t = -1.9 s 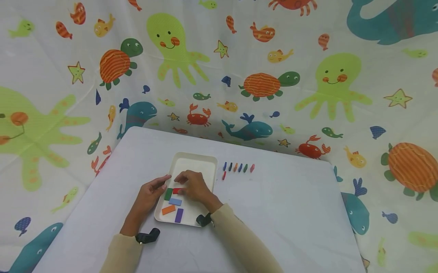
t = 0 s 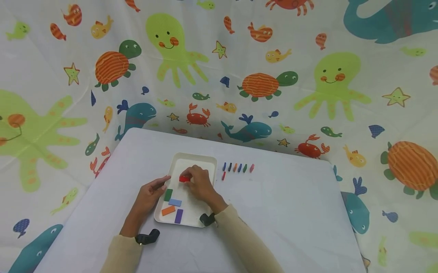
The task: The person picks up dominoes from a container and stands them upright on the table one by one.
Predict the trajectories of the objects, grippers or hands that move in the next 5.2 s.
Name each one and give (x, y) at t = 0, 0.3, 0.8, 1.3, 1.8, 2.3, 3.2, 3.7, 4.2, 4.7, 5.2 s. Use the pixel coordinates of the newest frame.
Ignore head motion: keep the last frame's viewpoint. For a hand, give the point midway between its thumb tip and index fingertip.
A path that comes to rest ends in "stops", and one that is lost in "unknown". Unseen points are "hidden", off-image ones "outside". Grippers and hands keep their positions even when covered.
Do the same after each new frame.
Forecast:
red domino: (184, 178) (188, 175) (194, 172) (201, 169) (210, 165) (219, 165) (230, 168) (231, 172) (230, 175) stops
right hand: (177, 180) (181, 177) (188, 173) (195, 170) (205, 166) (213, 164) (225, 168) (226, 173) (226, 176) stops

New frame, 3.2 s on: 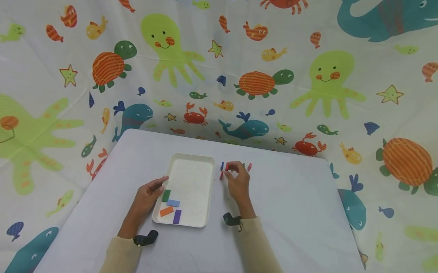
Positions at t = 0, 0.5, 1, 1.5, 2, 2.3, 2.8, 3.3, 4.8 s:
red domino: (227, 167) (228, 171) (227, 174) stops
right hand: (222, 167) (223, 171) (224, 175) (224, 177) (224, 175) (224, 172) (216, 172) (199, 180) (168, 200)

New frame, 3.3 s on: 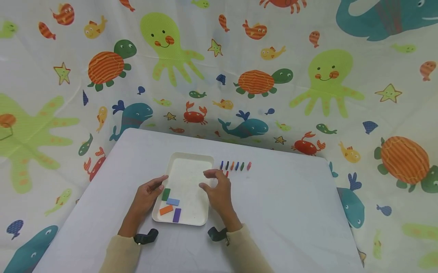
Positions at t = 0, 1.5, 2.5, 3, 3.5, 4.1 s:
light blue domino: (173, 202) (172, 201) (176, 199) (176, 196) (180, 191) (188, 183)
right hand: (198, 179) (167, 198) (168, 200) (169, 196) (173, 192) (182, 184)

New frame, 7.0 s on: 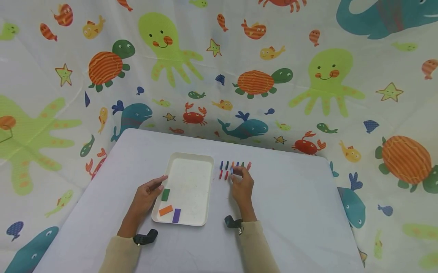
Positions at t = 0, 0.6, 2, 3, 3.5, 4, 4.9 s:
right hand: (228, 172) (228, 175) (217, 170) (180, 198) (172, 206) (171, 211) (171, 212)

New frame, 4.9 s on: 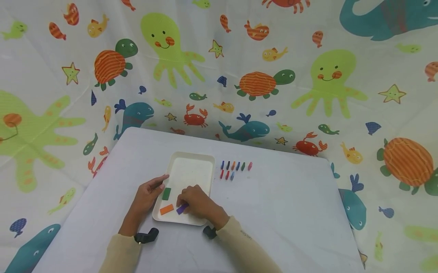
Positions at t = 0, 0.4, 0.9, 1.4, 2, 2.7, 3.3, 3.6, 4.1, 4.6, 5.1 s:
purple domino: (182, 209) (181, 204) (186, 202) (193, 188) (205, 178) (220, 171) (232, 169) (237, 169) (241, 171) (240, 175) (240, 178)
right hand: (175, 210) (175, 208) (179, 203) (187, 191) (200, 179) (214, 171) (227, 168) (233, 169) (238, 171) (237, 175) (236, 177)

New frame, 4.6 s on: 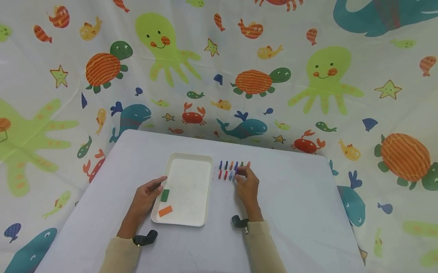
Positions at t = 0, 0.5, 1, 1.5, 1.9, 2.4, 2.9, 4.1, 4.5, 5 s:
right hand: (233, 172) (232, 174) (232, 175) (233, 175) (234, 172) (232, 168) (223, 168) (199, 177) (190, 180) (180, 187)

